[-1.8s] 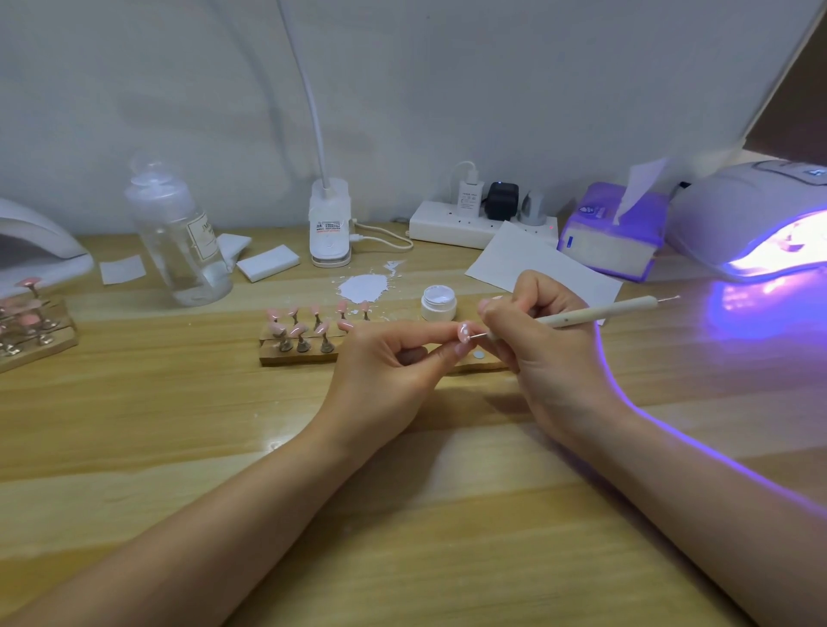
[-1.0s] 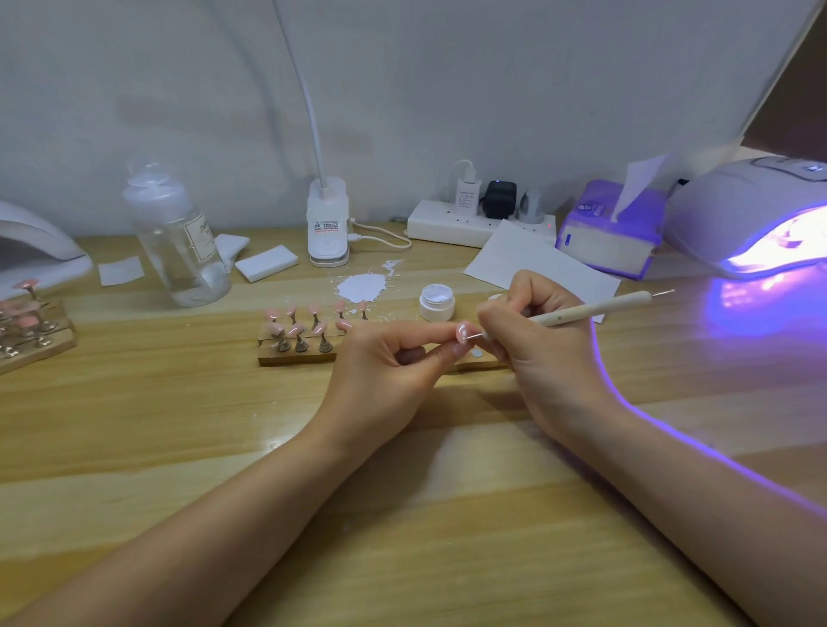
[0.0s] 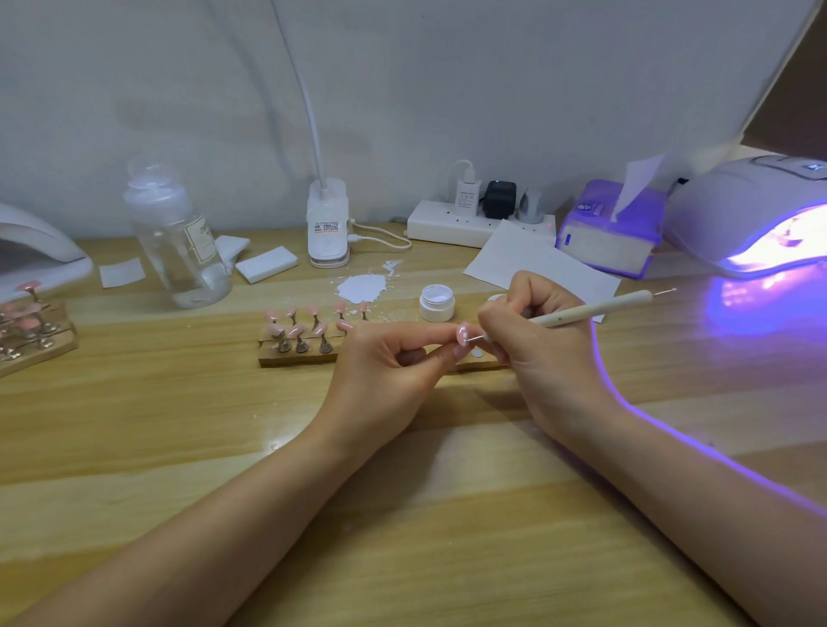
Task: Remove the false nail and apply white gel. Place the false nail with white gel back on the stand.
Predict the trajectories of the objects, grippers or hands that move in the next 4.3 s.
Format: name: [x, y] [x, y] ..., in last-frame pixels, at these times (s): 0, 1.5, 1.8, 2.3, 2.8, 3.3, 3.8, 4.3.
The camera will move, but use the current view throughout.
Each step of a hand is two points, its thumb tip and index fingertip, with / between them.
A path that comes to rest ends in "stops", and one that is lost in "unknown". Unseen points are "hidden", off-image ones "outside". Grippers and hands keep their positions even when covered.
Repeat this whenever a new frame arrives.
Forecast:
white dotting pen: [572, 313] [572, 314] [573, 314] [640, 284] [547, 340] [560, 339] [550, 347] [568, 336]
pink false nail on metal holder: [463, 335] [462, 336] [462, 336] [462, 328] [456, 323] [476, 323] [477, 335] [471, 335]
left hand: [479, 343]/[495, 311] [480, 338]/[493, 308] [477, 338]/[494, 322] [463, 337]/[475, 320] [458, 330]/[466, 307] [472, 347]/[459, 281] [467, 369]/[466, 290] [445, 366]/[461, 301]
right hand: [473, 314]/[517, 332] [473, 316]/[517, 330] [471, 312]/[519, 327] [554, 194]/[517, 271] [447, 324]/[490, 299] [470, 319]/[508, 304] [469, 336]/[497, 322] [490, 335]/[514, 315]

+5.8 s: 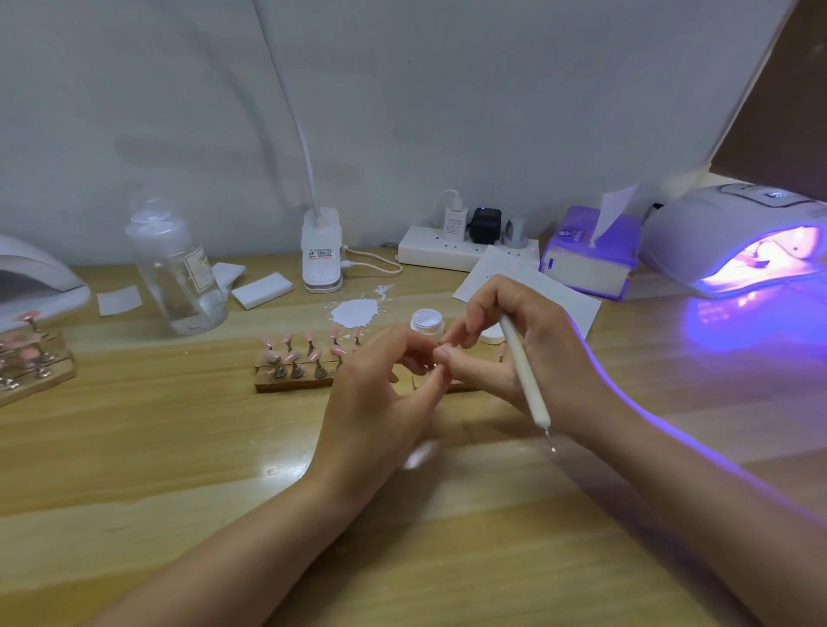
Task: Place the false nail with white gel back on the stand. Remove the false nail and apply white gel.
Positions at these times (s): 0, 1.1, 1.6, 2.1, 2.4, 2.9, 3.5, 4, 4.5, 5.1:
white dotting pen: [522, 366] [461, 270] [452, 266] [528, 240] [597, 330] [580, 353] [575, 353] stops
pink false nail on metal holder: [439, 353] [431, 338] [433, 341] [442, 347] [460, 366] [470, 385] [472, 392] stops
left hand: [457, 366]/[452, 355] [441, 345]/[451, 338] [441, 352]/[451, 340] [450, 358]/[460, 351] [462, 379]/[472, 379] [468, 392]/[488, 370] [467, 400]/[488, 388] stops
right hand: [433, 354]/[473, 334] [424, 291]/[446, 295] [418, 292]/[435, 295] [458, 210]/[465, 246] [489, 291]/[512, 332] [467, 324]/[516, 371] [477, 350]/[515, 374] stops

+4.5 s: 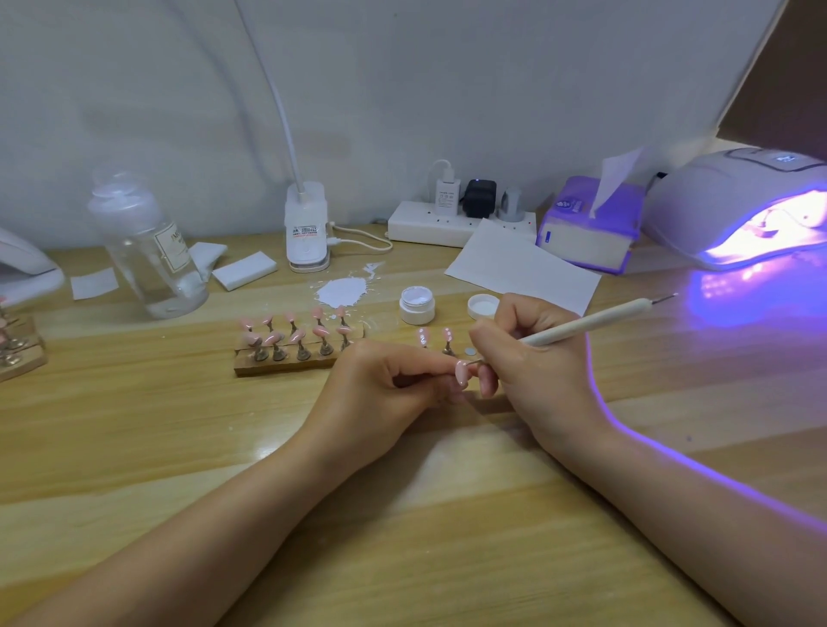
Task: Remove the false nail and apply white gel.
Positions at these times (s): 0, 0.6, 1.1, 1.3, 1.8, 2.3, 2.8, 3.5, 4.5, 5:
right hand: [462, 330]/[503, 352] [463, 328]/[502, 352] [465, 329]/[504, 352] [465, 329]/[504, 352] [464, 328]/[503, 351] [473, 313]/[528, 336] [471, 324]/[514, 350] [462, 336]/[497, 353] stops

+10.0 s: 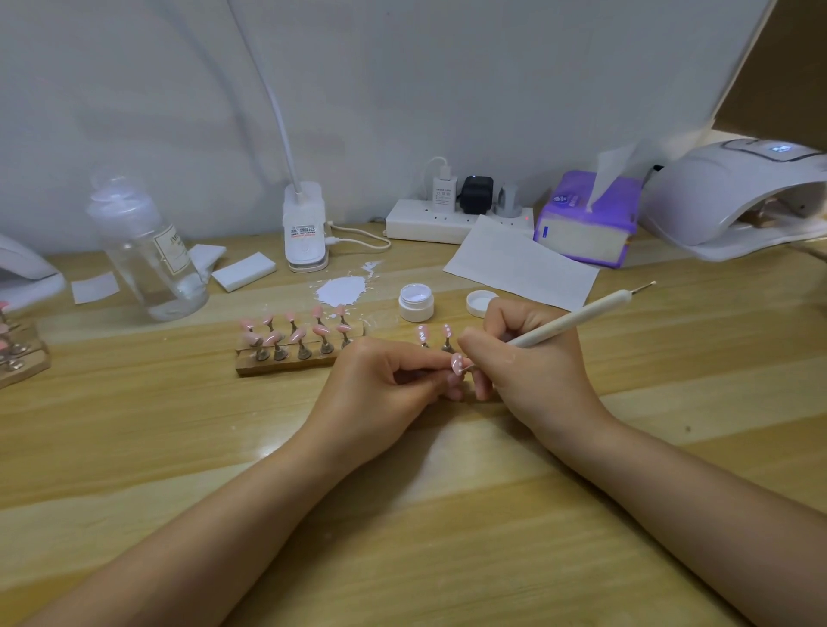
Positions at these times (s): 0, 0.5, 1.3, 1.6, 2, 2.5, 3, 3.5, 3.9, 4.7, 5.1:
white dotting pen: [558, 324] [560, 324] [556, 325] [557, 324] [560, 323] [593, 329] [561, 326] [558, 324] [559, 325] [577, 350] [532, 369]
pink false nail on metal holder: [457, 363] [458, 364] [458, 364] [459, 364] [458, 363] [458, 354] [461, 368] [462, 370] [462, 370] [446, 340] [442, 333]
left hand: [456, 377]/[475, 365] [455, 377]/[476, 368] [454, 377]/[477, 366] [453, 378]/[476, 368] [458, 375]/[475, 364] [465, 364]/[478, 358] [454, 380]/[473, 397] [459, 379]/[489, 378] [461, 379]/[487, 379] [457, 355]/[466, 343] [450, 353]/[460, 336]
right hand: [456, 340]/[493, 361] [459, 340]/[494, 358] [455, 340]/[492, 359] [457, 340]/[494, 362] [459, 336]/[498, 353] [476, 287]/[507, 300] [449, 335]/[504, 346] [457, 340]/[500, 345] [461, 339]/[500, 347] [486, 263]/[493, 310] [440, 346]/[482, 323]

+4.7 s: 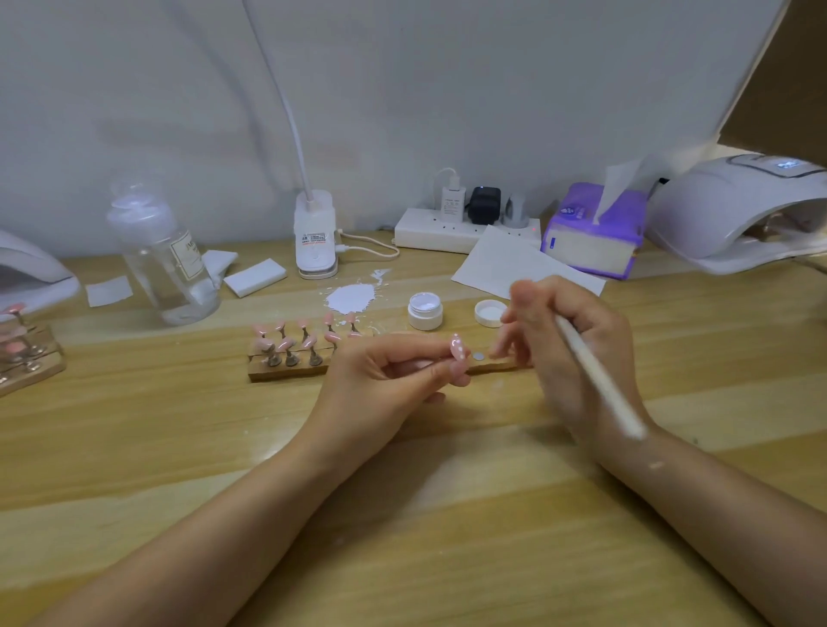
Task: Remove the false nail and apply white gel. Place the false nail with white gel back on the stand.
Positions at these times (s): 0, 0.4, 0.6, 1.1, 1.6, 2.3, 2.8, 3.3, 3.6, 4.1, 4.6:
white dotting pen: [588, 362] [542, 380] [576, 344] [551, 356] [560, 348] [553, 367] [547, 364] [563, 238] [466, 245] [453, 247] [569, 256]
pink false nail on metal holder: [457, 349] [454, 343] [482, 310] [479, 335] stops
pink false nail on metal holder: [501, 341] [501, 341] [501, 341] [501, 341] [503, 333] [503, 337] [467, 337] [454, 339] [453, 338] [455, 345] [462, 356]
left hand: [468, 364]/[477, 353] [462, 363]/[472, 346] [463, 356]/[466, 339] [472, 359]/[447, 395] [459, 358]/[453, 390] [462, 357]/[441, 389] [475, 371]/[466, 341] [466, 359]/[479, 356] [460, 360]/[469, 354] [462, 361]/[469, 365] [475, 374]/[482, 374]
right hand: [499, 276]/[505, 321] [452, 355]/[494, 334] [477, 316]/[528, 299] [472, 338]/[502, 320] [487, 340]/[509, 317] [491, 345]/[507, 332] [452, 344]/[488, 319] [499, 185]/[447, 264] [414, 258]/[451, 262] [420, 276]/[439, 272] [472, 222]/[491, 253]

